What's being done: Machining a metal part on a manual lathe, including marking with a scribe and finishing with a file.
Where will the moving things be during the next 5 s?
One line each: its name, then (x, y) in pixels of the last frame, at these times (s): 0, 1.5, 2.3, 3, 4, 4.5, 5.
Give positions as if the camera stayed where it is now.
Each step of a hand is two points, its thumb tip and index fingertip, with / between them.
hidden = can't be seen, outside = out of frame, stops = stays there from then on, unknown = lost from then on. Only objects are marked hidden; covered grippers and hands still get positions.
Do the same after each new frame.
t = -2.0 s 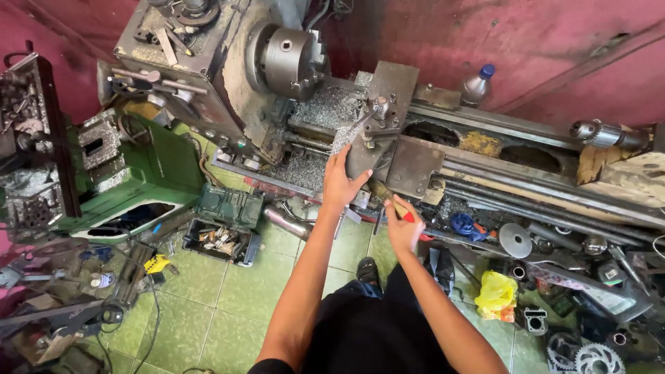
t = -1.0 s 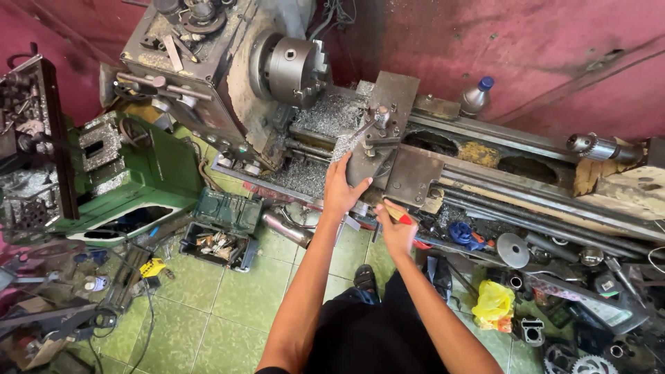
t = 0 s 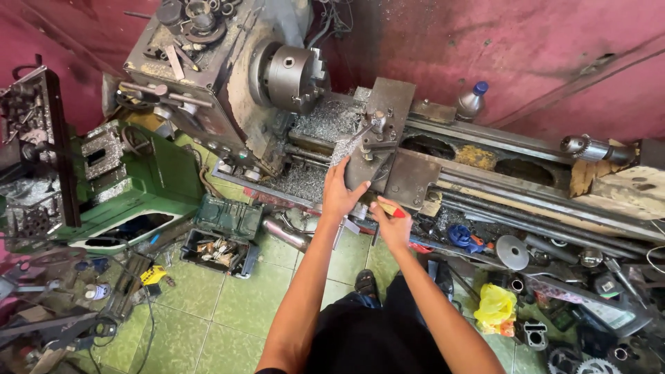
paintbrush with red-tipped wooden handle: (383, 206) (387, 199) (397, 205) (396, 205) (387, 202) stops
right hand: (371, 205)/(378, 197) (374, 197)/(378, 194) (386, 201)/(389, 197) (387, 202)/(391, 199) (373, 201)/(378, 196) stops

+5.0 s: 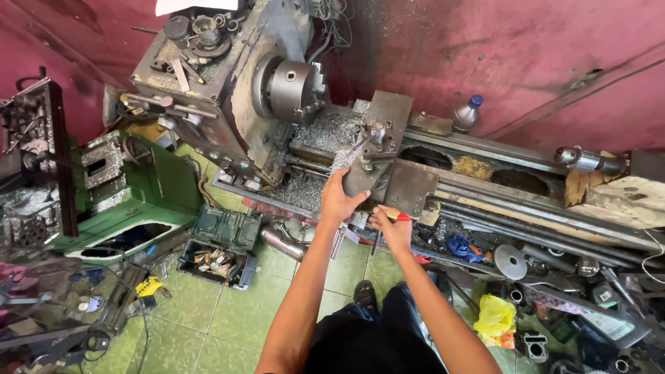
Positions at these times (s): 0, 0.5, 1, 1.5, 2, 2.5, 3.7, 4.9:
paintbrush with red-tipped wooden handle: (384, 211) (388, 210) (391, 211) (392, 210) (386, 209) (385, 209) (401, 228) (395, 232)
right hand: (374, 209)/(378, 206) (376, 208)/(381, 205) (381, 210)/(384, 206) (381, 208)/(384, 204) (374, 208)/(379, 204) (374, 207)/(378, 203) (392, 225)/(400, 221) (387, 232)/(395, 224)

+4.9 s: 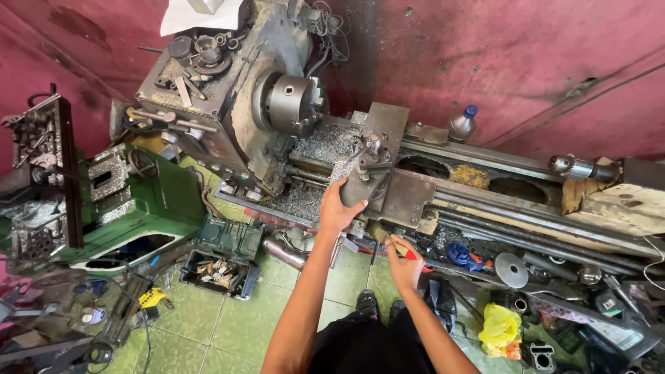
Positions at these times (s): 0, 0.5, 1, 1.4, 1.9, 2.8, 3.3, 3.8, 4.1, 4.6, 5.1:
right hand: (385, 242)/(392, 234) (384, 239)/(390, 233) (384, 234)/(390, 230) (376, 228)/(384, 223) (386, 233)/(394, 229) (394, 238)/(400, 235) (390, 237)/(395, 233) (389, 238)/(395, 232) (385, 237)/(391, 228) (384, 242)/(392, 233) (381, 245)/(388, 237)

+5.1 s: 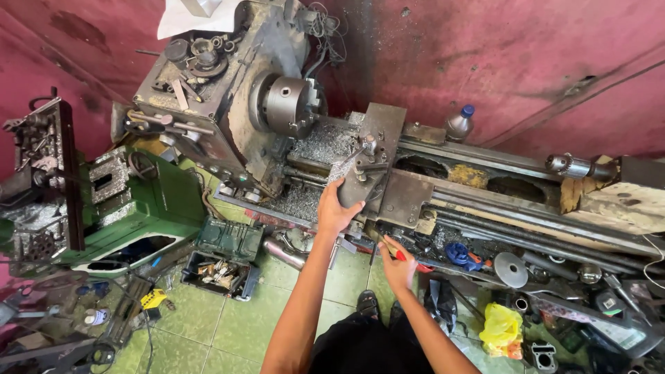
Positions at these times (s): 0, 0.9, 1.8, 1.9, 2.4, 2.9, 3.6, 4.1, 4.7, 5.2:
right hand: (378, 245)/(385, 237) (364, 238)/(369, 230) (371, 237)/(375, 230) (372, 237)/(376, 230) (381, 239)/(385, 230) (378, 238)/(382, 233) (382, 237)/(386, 231) (378, 238)/(379, 231) stops

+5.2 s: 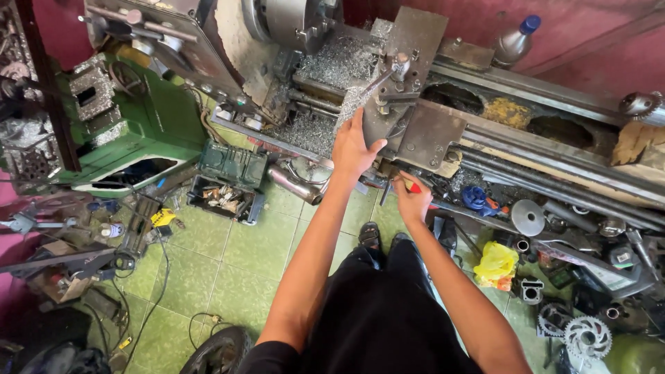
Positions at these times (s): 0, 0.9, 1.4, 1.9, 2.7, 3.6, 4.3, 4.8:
left hand: (385, 143)/(359, 109) (384, 142)/(359, 108) (384, 142)/(359, 108) (384, 142)/(359, 107) (385, 141)/(359, 108) (375, 193)/(353, 176) (378, 177)/(355, 177) (379, 178)/(356, 180)

